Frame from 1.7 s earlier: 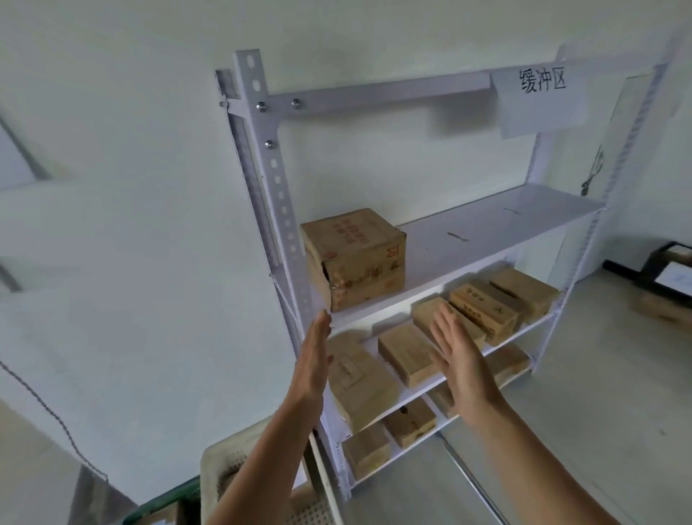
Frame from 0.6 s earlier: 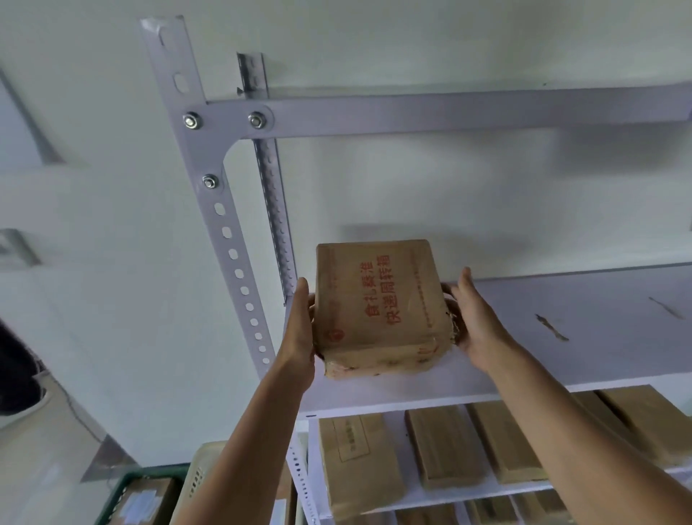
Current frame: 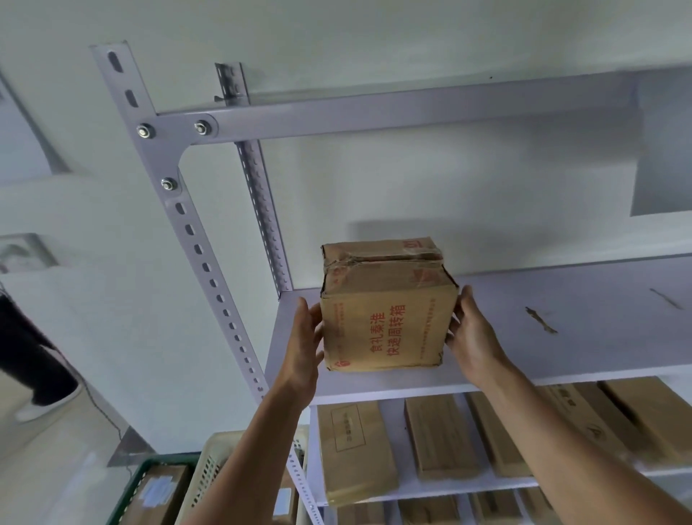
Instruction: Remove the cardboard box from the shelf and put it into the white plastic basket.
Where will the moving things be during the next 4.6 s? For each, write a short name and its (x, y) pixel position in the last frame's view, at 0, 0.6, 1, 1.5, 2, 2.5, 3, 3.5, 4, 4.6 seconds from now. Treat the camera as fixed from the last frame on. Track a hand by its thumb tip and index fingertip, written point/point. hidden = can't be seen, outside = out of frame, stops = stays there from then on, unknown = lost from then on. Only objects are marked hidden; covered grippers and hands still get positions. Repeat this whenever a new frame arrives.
cardboard box with red print: (387, 305) (379, 318) (381, 327) (380, 310) (384, 362) outside outside outside outside outside
left hand: (302, 298)/(336, 299) (291, 292)/(331, 302) (299, 311)/(332, 316) (300, 309)/(341, 306) (291, 361)/(330, 346) outside outside outside outside outside
right hand: (467, 288)/(427, 292) (466, 283)/(424, 298) (453, 296)/(416, 302) (459, 300)/(425, 297) (474, 371)/(434, 355) outside outside outside outside outside

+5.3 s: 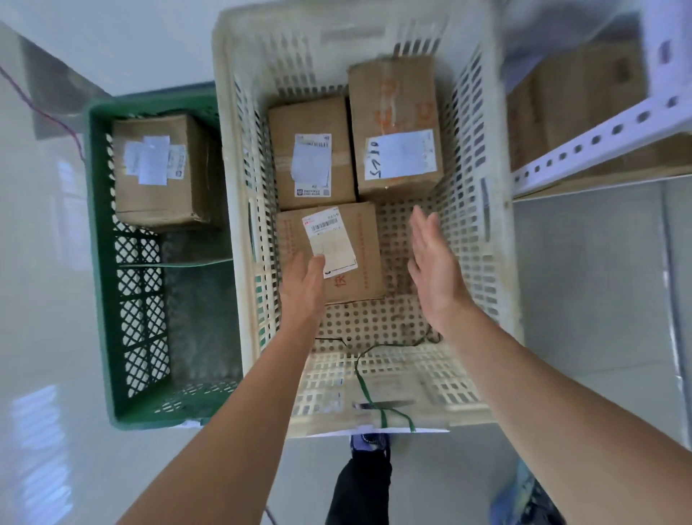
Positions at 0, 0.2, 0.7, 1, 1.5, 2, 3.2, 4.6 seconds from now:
left hand: (324, 254)/(315, 248) (369, 202)/(337, 195) unknown
right hand: (432, 213)/(416, 206) (570, 171)/(508, 151) unknown

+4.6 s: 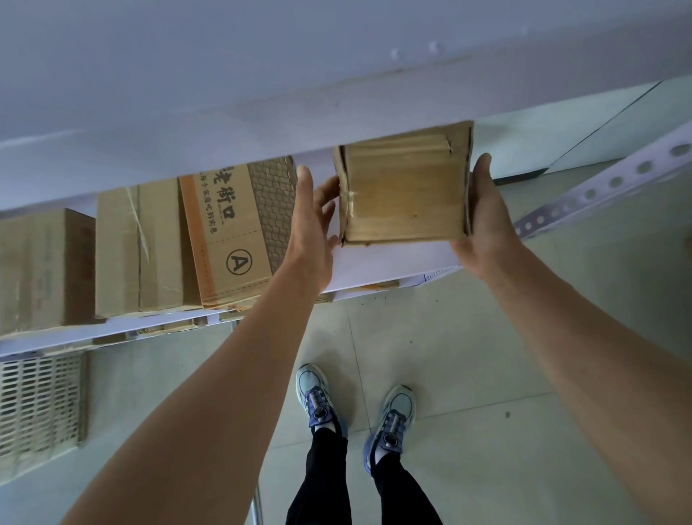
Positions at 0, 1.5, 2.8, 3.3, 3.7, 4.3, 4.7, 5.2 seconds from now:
cardboard box labeled 7786: (404, 184) (279, 329) outside outside outside outside outside outside
left hand: (305, 170)/(346, 183) (47, 396)/(174, 308) outside outside outside outside outside outside
right hand: (483, 160)/(426, 174) (412, 327)/(327, 288) outside outside outside outside outside/(8, 412) outside

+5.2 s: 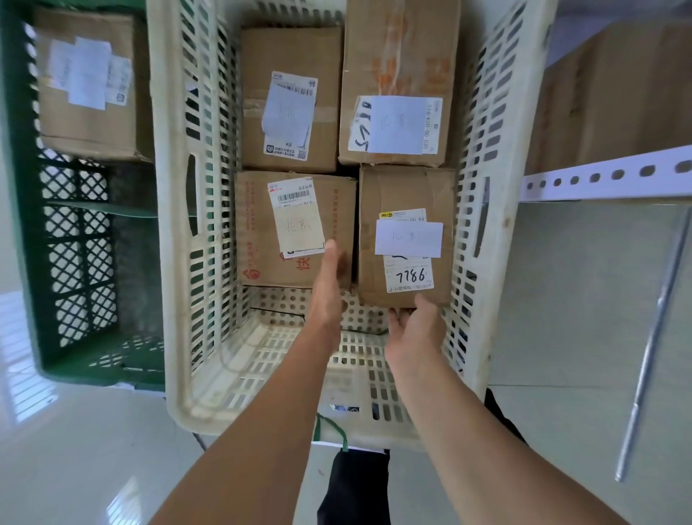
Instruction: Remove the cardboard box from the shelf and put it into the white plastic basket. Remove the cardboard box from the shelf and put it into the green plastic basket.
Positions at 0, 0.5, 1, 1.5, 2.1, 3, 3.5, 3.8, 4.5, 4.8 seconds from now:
left hand: (332, 240)/(349, 247) (306, 242)/(335, 254) (288, 246)/(321, 255) unknown
right hand: (410, 300)/(413, 292) (380, 289)/(383, 287) (406, 297)/(405, 290) unknown

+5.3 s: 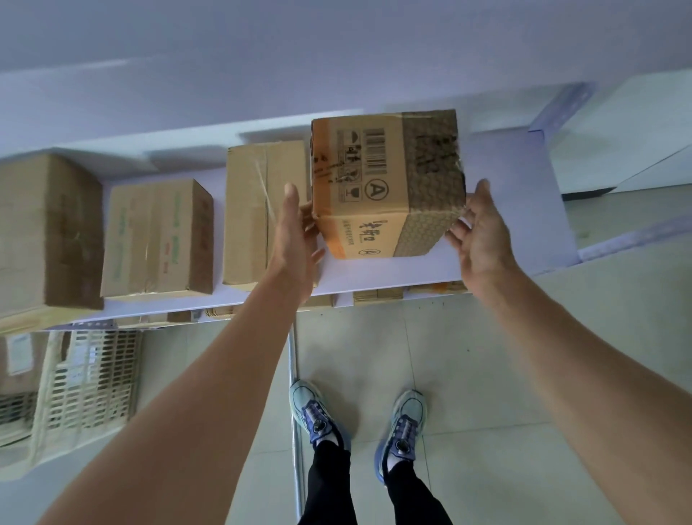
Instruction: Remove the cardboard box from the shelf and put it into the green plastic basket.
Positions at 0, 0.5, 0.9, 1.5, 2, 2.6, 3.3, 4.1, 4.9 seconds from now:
orange-striped printed cardboard box: (387, 184) (390, 186) (387, 232) (389, 240) (322, 320) outside outside outside outside
left hand: (289, 189)/(335, 203) (288, 199)/(329, 205) (306, 221)/(345, 228) (299, 233)/(344, 229) (156, 343)/(250, 309) outside outside outside outside
right hand: (479, 184)/(443, 196) (484, 187)/(441, 195) (467, 215)/(428, 221) (477, 223)/(430, 226) (421, 298)/(363, 288) outside outside outside outside

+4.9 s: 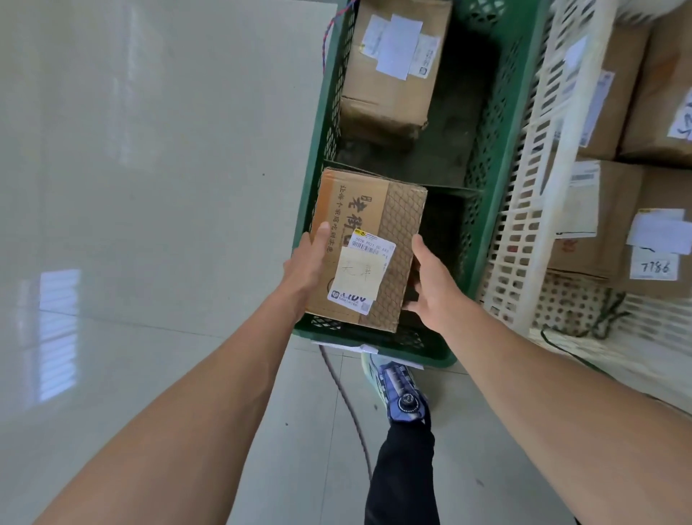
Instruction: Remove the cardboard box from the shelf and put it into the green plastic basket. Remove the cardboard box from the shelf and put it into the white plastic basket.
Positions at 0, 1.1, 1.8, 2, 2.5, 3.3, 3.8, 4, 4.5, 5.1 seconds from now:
left hand: (327, 217)/(331, 231) (340, 220)/(360, 228) unknown
right hand: (412, 236)/(402, 248) (466, 208)/(443, 208) unknown

